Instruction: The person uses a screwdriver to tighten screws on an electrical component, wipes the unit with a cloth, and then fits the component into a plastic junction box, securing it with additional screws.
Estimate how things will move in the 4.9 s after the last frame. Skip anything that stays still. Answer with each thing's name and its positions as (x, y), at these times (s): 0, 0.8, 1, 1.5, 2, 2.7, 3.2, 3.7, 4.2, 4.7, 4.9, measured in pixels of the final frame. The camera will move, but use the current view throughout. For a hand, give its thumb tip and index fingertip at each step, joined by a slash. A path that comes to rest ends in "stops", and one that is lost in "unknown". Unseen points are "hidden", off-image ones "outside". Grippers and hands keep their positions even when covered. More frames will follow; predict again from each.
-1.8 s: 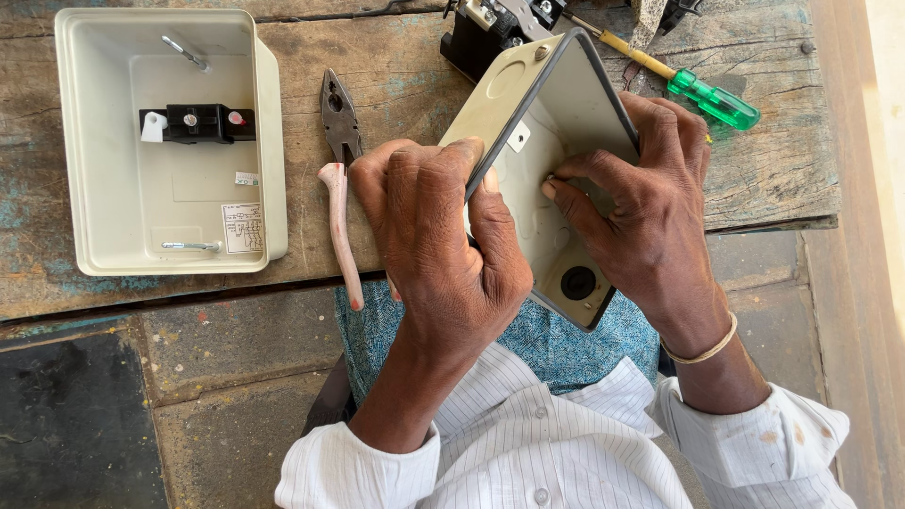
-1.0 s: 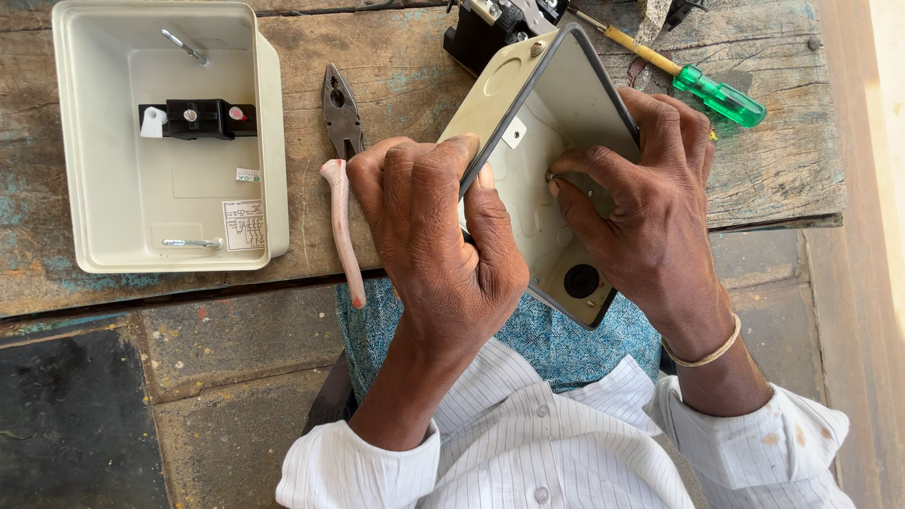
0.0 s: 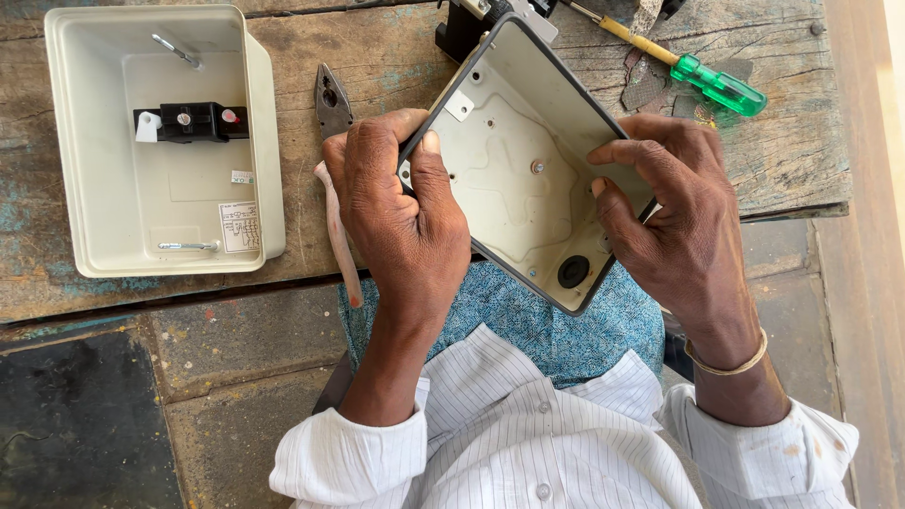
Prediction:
beige junction box base with dark rim: (526, 167) (549, 191) (557, 189) (560, 188) (557, 176) (541, 169) (563, 176) stops
black contactor with screw terminals: (488, 18) (488, 18) (488, 18) outside outside (590, 138) (575, 158) (567, 164) stops
left hand: (436, 133)/(436, 129) (455, 132)/(457, 111) (453, 126)/(457, 106) (455, 110)/(453, 97) (453, 108)/(452, 86) (576, 213)/(552, 93) (548, 222)/(560, 127) (540, 222)/(557, 131) (534, 225)/(557, 136) (532, 233)/(553, 152) (537, 231)/(555, 151)
right hand: (601, 193)/(602, 167) (621, 206)/(628, 186) (612, 138)/(646, 110) (455, 22)/outside outside (546, 169)/(587, 68) (646, 122)/(639, 81) (640, 126)/(633, 86) (631, 127)/(626, 87) (623, 140)/(619, 104) (621, 137)/(616, 104)

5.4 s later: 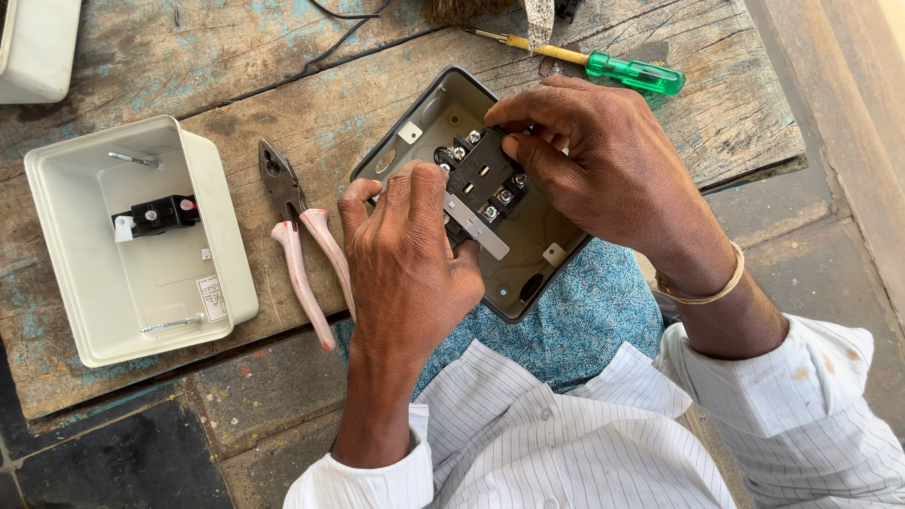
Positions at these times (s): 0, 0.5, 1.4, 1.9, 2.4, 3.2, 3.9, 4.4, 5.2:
right hand: (507, 145)/(497, 119) (516, 156)/(499, 107) (528, 170)/(532, 131) (530, 164)/(537, 132) (535, 173)/(534, 137) (534, 168)/(534, 132) (531, 167)/(530, 135) (538, 170)/(533, 131) (533, 171)/(539, 130)

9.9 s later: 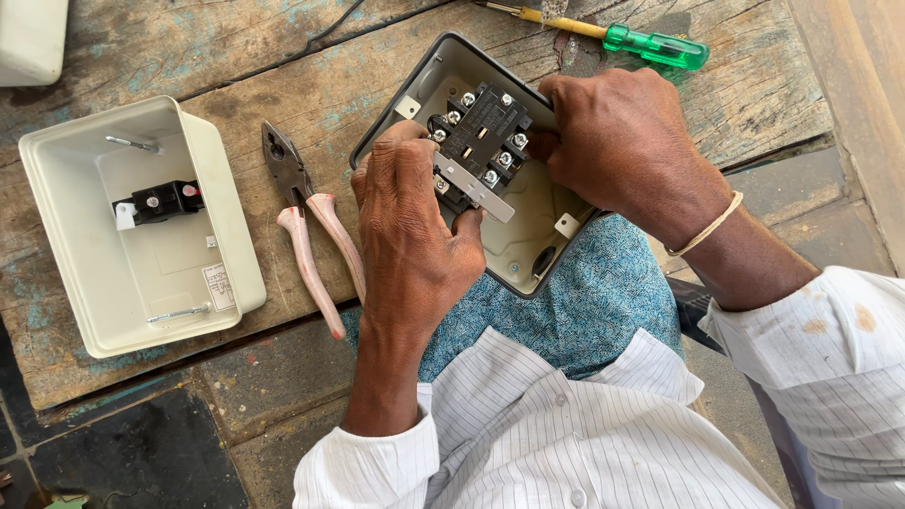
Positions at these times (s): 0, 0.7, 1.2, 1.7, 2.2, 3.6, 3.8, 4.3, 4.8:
black contactor with screw terminals: (477, 147) (479, 148) (473, 150) (459, 157) (461, 156) (467, 156) (469, 152) (467, 158) (489, 140)
green-handled screwdriver with yellow shaft: (609, 37) (611, 38) (617, 24) outside (542, 113) (547, 114) (547, 111) (548, 119) (579, 126)
left hand: (481, 213)/(440, 146) (480, 218)/(446, 124) (485, 228)/(438, 126) (480, 225)/(392, 149) (480, 218)/(398, 148) (490, 214)/(412, 163) (487, 218)/(399, 160) (460, 186)/(355, 149) (529, 194)/(352, 108)
right hand: (536, 144)/(549, 117) (616, 62)/(638, 31) (653, 34)/(676, 0) (608, 36)/outside (525, 154)/(511, 74) (530, 140)/(532, 102) (530, 136)/(534, 100) (529, 144)/(538, 110) (556, 137)/(560, 92)

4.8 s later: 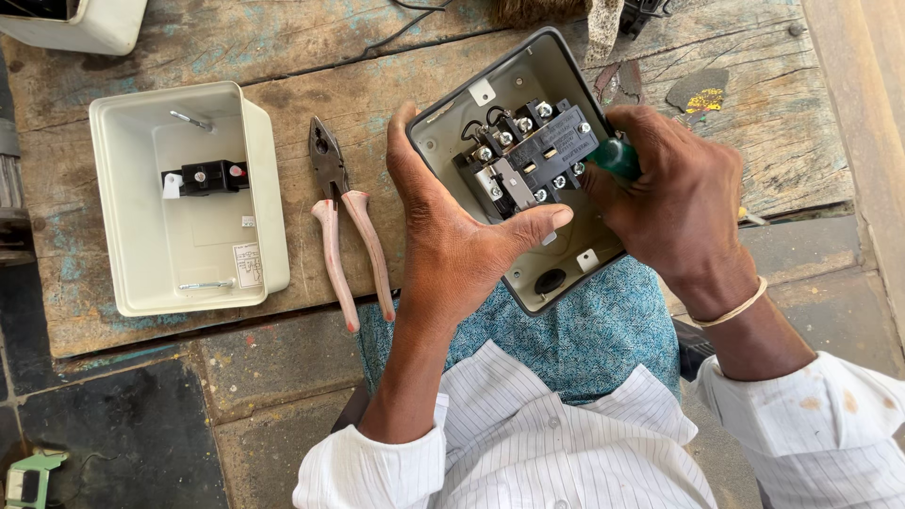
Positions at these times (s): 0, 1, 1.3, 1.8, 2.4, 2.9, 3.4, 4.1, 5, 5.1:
beige junction box base with dark rim: (526, 170) (509, 173) (523, 180) (518, 180) (501, 166) (505, 150) (517, 167) stops
black contactor with screw terminals: (530, 158) (518, 164) (532, 183) (534, 190) (495, 151) (493, 128) (509, 145) stops
green-handled screwdriver with yellow shaft: (617, 158) (680, 175) (872, 185) (683, 219) (827, 185) (785, 176) (756, 180) (778, 222) (738, 290) (715, 284)
left hand: (562, 214)/(408, 110) (560, 237)/(395, 122) (585, 258)/(415, 132) (590, 266)/(422, 143) (552, 211)/(381, 106) (518, 170)/(381, 92) (548, 202)/(428, 115) (734, 281)/(718, 267) (436, 170)/(546, 240) (440, 173)/(556, 242)
right hand: (592, 166)/(604, 124) (619, 175)/(646, 115) (700, 224)/(725, 152) (765, 248)/(749, 181) outside/(900, 107) outside/(875, 102) outside/(890, 92) outside/(833, 152) (856, 235)/(790, 234) (851, 235)/(785, 233)

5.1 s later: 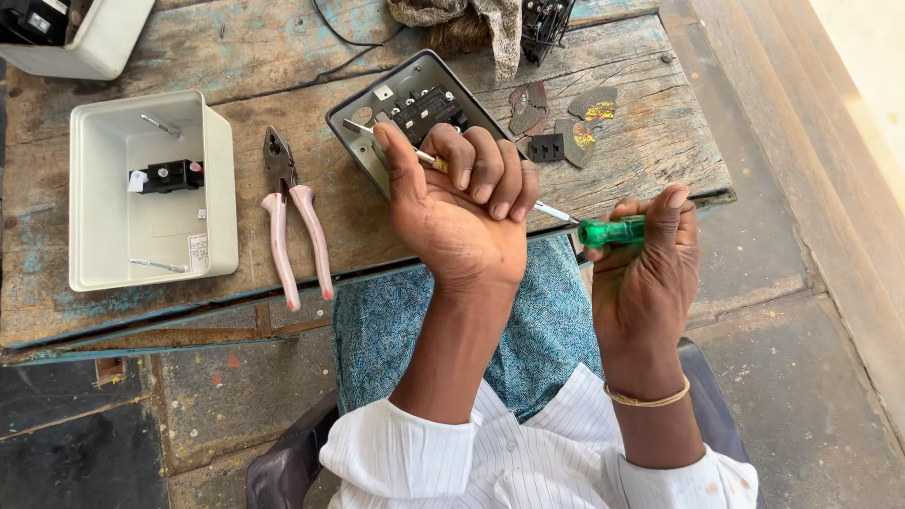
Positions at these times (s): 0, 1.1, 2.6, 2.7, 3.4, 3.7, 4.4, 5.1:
beige junction box base with dark rim: (421, 130) (421, 130) (425, 147) (426, 145) (436, 145) (439, 128) (404, 113) (395, 120)
black contactor with screw terminals: (421, 112) (421, 112) (411, 135) (414, 134) (427, 129) (431, 119) (417, 107) (414, 135)
green-handled screwdriver with yellow shaft: (587, 230) (578, 199) (539, 49) (521, 35) (480, 83) (488, 72) (498, 62) (550, 119)
left hand: (370, 131)/(457, 187) (441, 143)/(515, 181) (372, 126)/(345, 101) (386, 134)/(339, 98) (407, 155)/(352, 115) (420, 149)/(348, 85) (444, 165)/(324, 78) (455, 186)/(322, 107)
right hand: (687, 199)/(651, 210) (654, 211)/(640, 219) outside outside (450, 96)/(482, 104) (459, 84)/(481, 72) (508, 51)/(492, 64) (684, 40)/(613, 91)

